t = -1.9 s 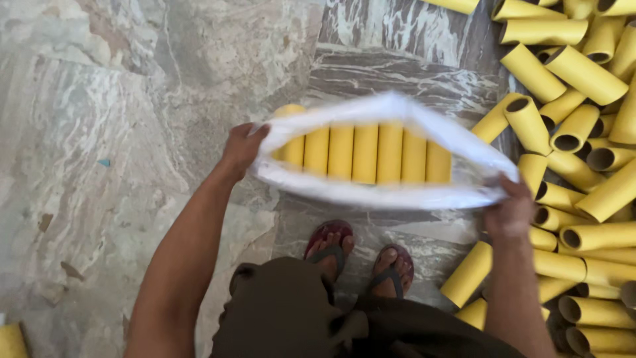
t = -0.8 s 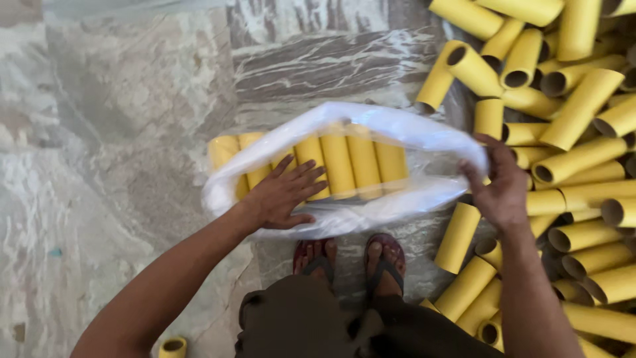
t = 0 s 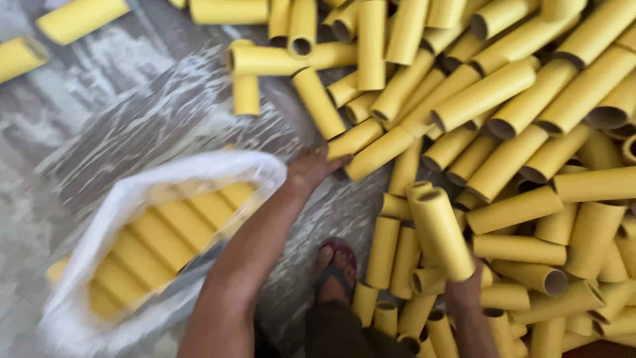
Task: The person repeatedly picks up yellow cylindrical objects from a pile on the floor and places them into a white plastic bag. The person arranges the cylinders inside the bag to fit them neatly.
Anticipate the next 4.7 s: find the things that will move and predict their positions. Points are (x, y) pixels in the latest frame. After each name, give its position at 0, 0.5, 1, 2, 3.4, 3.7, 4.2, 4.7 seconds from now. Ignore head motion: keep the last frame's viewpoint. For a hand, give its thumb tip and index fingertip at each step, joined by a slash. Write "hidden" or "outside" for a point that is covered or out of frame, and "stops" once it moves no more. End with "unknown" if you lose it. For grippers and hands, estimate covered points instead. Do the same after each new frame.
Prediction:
bunch of yellow tubes: (440, 231) (439, 213) (422, 299) (494, 336) (402, 232) (417, 244) (402, 259) (401, 272)
yellow cardboard tube: (355, 139) (382, 186) (388, 170) (379, 180) (379, 180) (379, 180) (379, 180) hidden
bunch of yellow tubes: hidden hidden (380, 254) (366, 277) (303, 237) (299, 229) (308, 218) (369, 171)
left hand: (326, 169)/(343, 147) (355, 196)/(352, 183) (350, 173)/(354, 163) (372, 240)/(372, 220) (295, 236)/(299, 234) (300, 240)/(300, 240) (302, 227)/(308, 218) (350, 166)/(352, 155)
right hand: (441, 252)/(443, 242) (450, 241)/(457, 232) (445, 308)/(426, 285) (508, 356)/(509, 339) (421, 244)/(418, 234) (423, 266)/(413, 252) (420, 279)/(409, 269) (419, 292)/(407, 277)

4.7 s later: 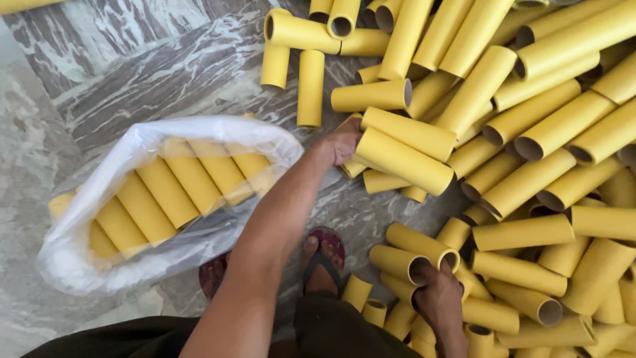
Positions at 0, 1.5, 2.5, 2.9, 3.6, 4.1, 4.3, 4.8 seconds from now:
white plastic bag: (169, 201) (100, 211) (112, 208) (129, 202) (106, 224) (129, 243) (121, 242) (70, 259)
bunch of yellow tubes: (409, 262) (93, 189) (154, 185) (154, 185) (154, 185) (140, 216) (102, 253) (65, 274)
bunch of yellow tubes: (402, 151) (106, 220) stops
yellow cardboard tube: hidden outside outside outside outside outside outside (34, 248)
left hand: (384, 141)/(387, 131) (17, 259)/outside (33, 221)/(27, 213) (52, 212)/(55, 205) outside (36, 318)/(50, 301) outside/(1, 291) outside
right hand: (426, 283)/(417, 266) (113, 296)/(22, 276) (18, 119)/outside outside (53, 292)/outside (99, 285)/(48, 266) (55, 309)/outside (35, 291)/(4, 277)

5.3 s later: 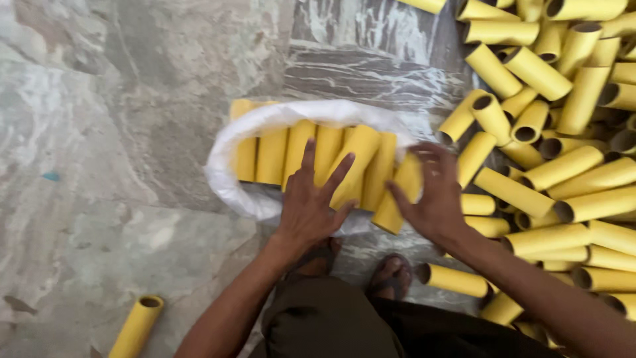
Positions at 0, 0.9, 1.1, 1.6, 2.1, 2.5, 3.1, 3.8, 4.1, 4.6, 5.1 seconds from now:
white plastic bag: (316, 161) (309, 172) (321, 164) (322, 178) (322, 178) (328, 163) (311, 178) (328, 170) (327, 164) (339, 112) (311, 161)
bunch of yellow tubes: (360, 167) (359, 179) (360, 172) (360, 180) (364, 176) (372, 173) hidden hidden hidden hidden hidden
left hand: (344, 203)/(343, 161) (371, 228)/(386, 210) (388, 212)/(398, 190) (392, 207)/(407, 189) (330, 210)/(346, 183) (408, 217)/(419, 196) (401, 227)/(408, 214) (220, 158)/(227, 160) (212, 137)/(225, 137) (190, 74)/(175, 45) (399, 200)/(401, 176)
right hand: (382, 186)/(399, 166) (421, 167)/(432, 157) (437, 161)/(452, 157) (432, 201)/(435, 185) (466, 175)/(440, 178) (456, 169)/(470, 158) (429, 232)/(431, 219) (417, 184)/(408, 174) (438, 186)/(439, 167) (518, 154)/(526, 140) (439, 206)/(432, 198)

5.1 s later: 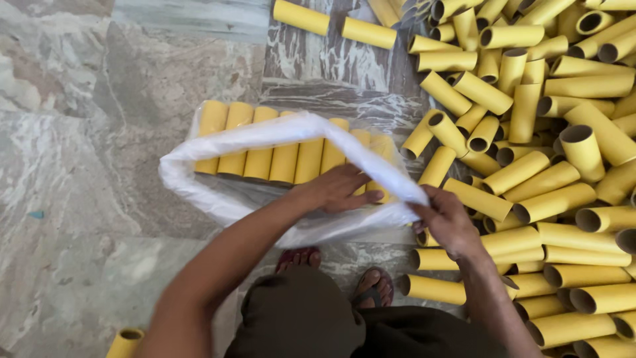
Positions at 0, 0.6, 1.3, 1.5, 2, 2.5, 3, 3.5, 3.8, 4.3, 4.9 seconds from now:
white plastic bag: (296, 174) (282, 171) (300, 146) stops
bunch of yellow tubes: hidden hidden (527, 234) (534, 241) (538, 225) (554, 223) (481, 331) (503, 350) (489, 317) (522, 300) (487, 294)
yellow cardboard tube: hidden hidden (424, 190) (422, 175) (387, 150) stops
bunch of yellow tubes: hidden hidden hidden (446, 242) (433, 237) (439, 245) (414, 310) (440, 295) (426, 241) (395, 223) (408, 217)
left hand: (375, 200)/(376, 179) (372, 198)/(379, 194) (422, 202)/(436, 194) (429, 214)/(437, 207) (426, 243)/(422, 241) (427, 237)/(429, 227) (403, 278)/(409, 281) (431, 269)/(435, 262) (457, 249)/(455, 247) (415, 236)/(412, 235) (430, 230)/(428, 232)
right hand: (412, 202)/(406, 197) (423, 225)/(442, 203) (521, 270)/(531, 260) (539, 263)/(548, 267) (554, 259)/(570, 258) (584, 260)/(584, 247) (484, 337)/(487, 311) outside (485, 339)/(493, 327) (525, 328)/(523, 321) (481, 322)/(480, 311)

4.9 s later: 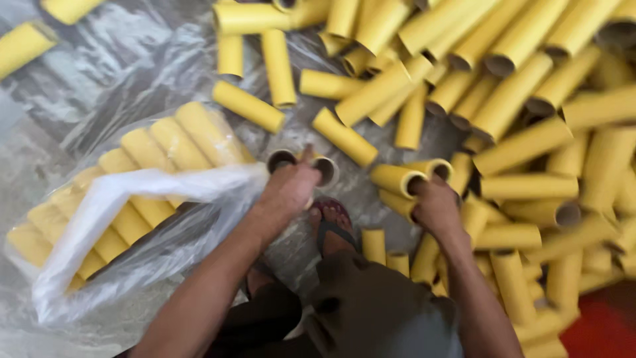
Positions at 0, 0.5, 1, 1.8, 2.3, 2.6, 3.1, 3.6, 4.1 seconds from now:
white plastic bag: (134, 209) (134, 209) (134, 209) (134, 209) (138, 183) (102, 183) (120, 212) (135, 214) (129, 211)
bunch of yellow tubes: (409, 185) (350, 170) (247, 222) (121, 164) (121, 164) (121, 164) (122, 198) (101, 215) (101, 215)
bunch of yellow tubes: (301, 171) (162, 244) (120, 69) (106, 189) (48, 217) (61, 214) (104, 230) stops
yellow cardboard tube: hidden hidden hidden hidden (34, 311) (34, 311) (93, 329) (161, 321) (217, 320)
left hand: (306, 185)/(310, 185) (95, 270)/(101, 246) (47, 152)/(42, 127) (107, 292)/(80, 256) (25, 255)/(3, 242) outside (10, 312)/outside (15, 299)/(18, 290) (20, 305)/(23, 297)
right hand: (423, 208)/(419, 197) (398, 142)/(393, 130) (263, 215)/(249, 201) (126, 290)/(67, 269) (29, 286)/outside (45, 271)/outside (45, 285)/(37, 275) (174, 283)/(151, 280) (224, 304)/(200, 312)

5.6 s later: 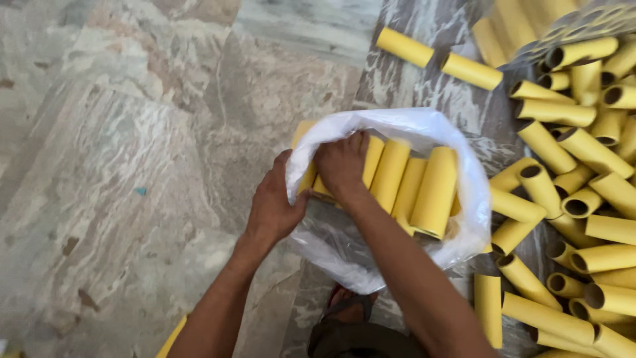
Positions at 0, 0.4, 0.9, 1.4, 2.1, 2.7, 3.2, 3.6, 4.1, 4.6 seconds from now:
white plastic bag: (388, 194) (385, 204) (428, 223) (410, 212) (389, 180) (365, 201) (380, 199) stops
bunch of yellow tubes: (417, 189) (424, 202) (441, 219) (433, 207) hidden hidden hidden hidden hidden hidden
bunch of yellow tubes: (373, 167) (355, 185) (355, 185) (355, 185) hidden hidden hidden hidden hidden hidden
bunch of yellow tubes: hidden hidden hidden hidden hidden hidden (550, 310) (561, 334) outside outside
bunch of yellow tubes: hidden hidden hidden hidden hidden hidden (498, 238) (509, 255) outside (531, 324)
left hand: (310, 196)/(290, 150) (412, 253)/(434, 214) (458, 262)/(481, 241) (341, 178)/(320, 156) (257, 120)/(256, 133) (451, 260)/(465, 229) (499, 267)/(510, 239) (496, 268)/(495, 248) (486, 342)/(499, 342) (511, 304)/(512, 283)
right hand: (322, 150)/(328, 134) (440, 217)/(464, 191) (580, 249)/(583, 253) (503, 282)/(509, 263) (584, 179)/(568, 169) (501, 266)/(522, 251) (544, 331)/(563, 323) outside/(592, 347) outside outside

